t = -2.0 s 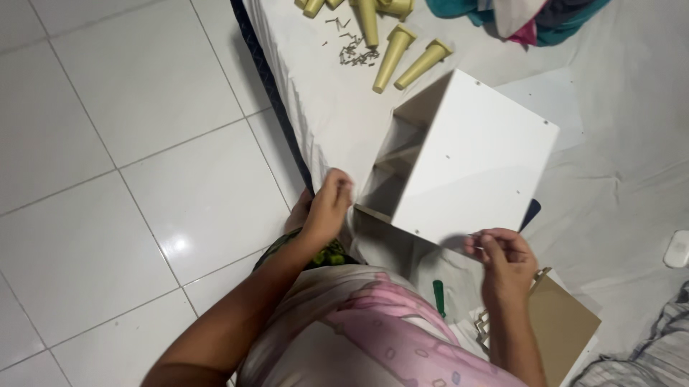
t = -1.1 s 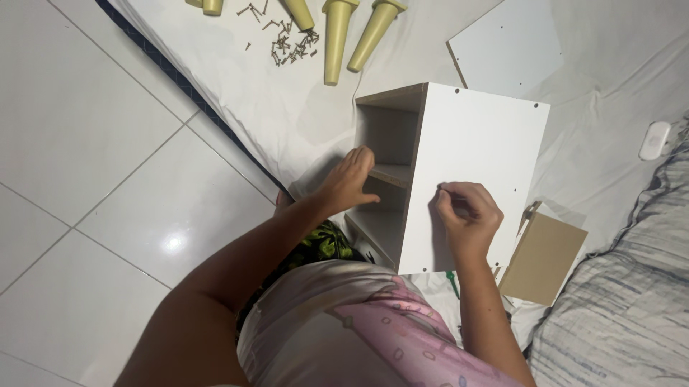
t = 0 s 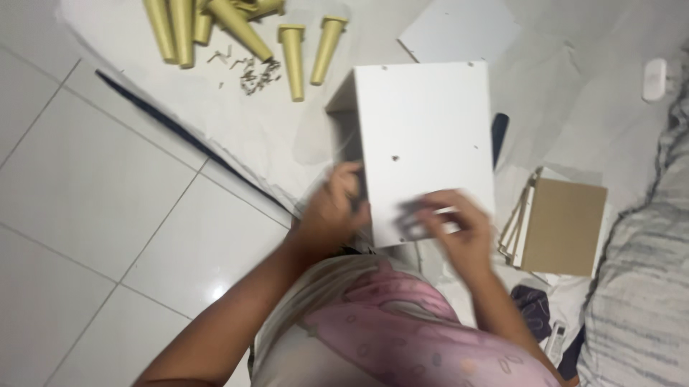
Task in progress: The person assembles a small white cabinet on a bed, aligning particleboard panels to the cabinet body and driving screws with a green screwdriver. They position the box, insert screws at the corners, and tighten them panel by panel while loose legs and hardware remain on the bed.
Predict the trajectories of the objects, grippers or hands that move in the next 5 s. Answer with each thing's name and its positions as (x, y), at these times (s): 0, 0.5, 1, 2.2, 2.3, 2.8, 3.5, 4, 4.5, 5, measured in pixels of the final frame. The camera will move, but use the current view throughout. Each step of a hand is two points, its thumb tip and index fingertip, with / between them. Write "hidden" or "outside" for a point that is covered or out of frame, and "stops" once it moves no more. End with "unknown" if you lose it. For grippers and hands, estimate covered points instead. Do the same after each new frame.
small white cabinet: (418, 154) (416, 152) (391, 155) (395, 161) (394, 160) (408, 157) (404, 144) (390, 153) (407, 145) (425, 156)
green screwdriver: (459, 268) (459, 268) (459, 268) (459, 268) (459, 268) (459, 268) (459, 268) (459, 268) (440, 253) (617, 255)
left hand: (361, 205)/(354, 170) (364, 195)/(361, 153) (347, 188)/(331, 156) (320, 182)/(318, 175) (306, 187)/(305, 177) (299, 188)/(300, 180) (327, 177)/(326, 170) (334, 176)/(326, 160) (344, 182)/(340, 152) (370, 184)/(371, 153)
right hand: (418, 214)/(419, 198) (485, 165)/(483, 163) (455, 147)/(458, 145) (452, 178)/(454, 157) (443, 181)/(447, 160) (446, 174)/(450, 165) (452, 156)/(453, 149) (459, 173)/(464, 168) (436, 254)/(449, 240) (550, 226)/(567, 217)

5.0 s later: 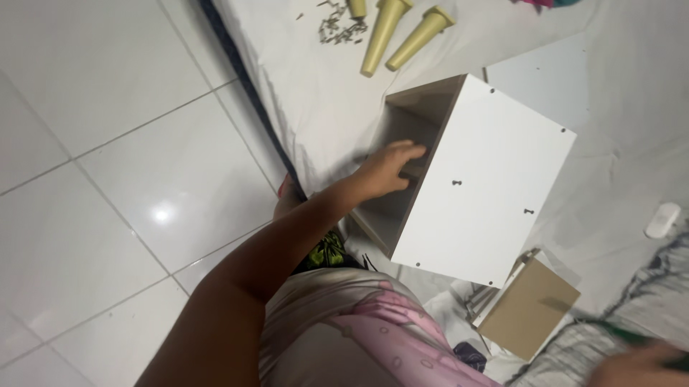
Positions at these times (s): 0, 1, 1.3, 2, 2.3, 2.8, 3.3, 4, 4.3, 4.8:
small white cabinet: (468, 177) (467, 178) (468, 177) (472, 176) (470, 171) (469, 172) (469, 166) (467, 160) (465, 157) (467, 153)
green screwdriver: (614, 331) (554, 245) (556, 243) (539, 237) (543, 227) (535, 223) (545, 228) (537, 211) (522, 225) (529, 183)
small metal screw: (456, 183) (451, 189) (451, 190) (452, 193) (452, 187) (450, 188) (453, 183) (450, 174) (449, 174) (450, 166)
left hand: (406, 181)/(422, 152) (419, 185)/(413, 178) (425, 189)/(426, 180) (417, 184)/(409, 179) (421, 181)/(411, 176) (419, 178)/(413, 174) (425, 181)/(423, 174) (428, 171)/(422, 161) (432, 165)/(415, 161) (419, 164)/(424, 145)
right hand: (547, 283)/(560, 281) (589, 268)/(606, 259) (581, 262)/(604, 259) (540, 243)/(599, 248) (551, 240)/(594, 245) (577, 240)/(600, 218) (595, 222)/(603, 235) (590, 213)/(600, 216) (514, 237)/(540, 230) (557, 171)/(593, 185)

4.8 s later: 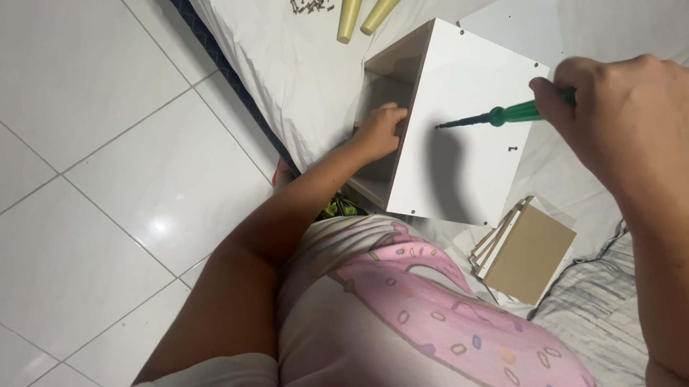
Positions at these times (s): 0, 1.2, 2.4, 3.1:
green screwdriver: (511, 114) (535, 123) (528, 129) (531, 128)
small metal screw: (437, 127) hidden (453, 135) (447, 134)
left hand: (407, 136)/(409, 117) (519, 149)/(529, 112) (509, 137)/(551, 108) (514, 142)/(548, 110)
right hand: (534, 94)/(568, 101) (554, 91)/(590, 116) (546, 127)/(585, 128) (550, 110)/(579, 127)

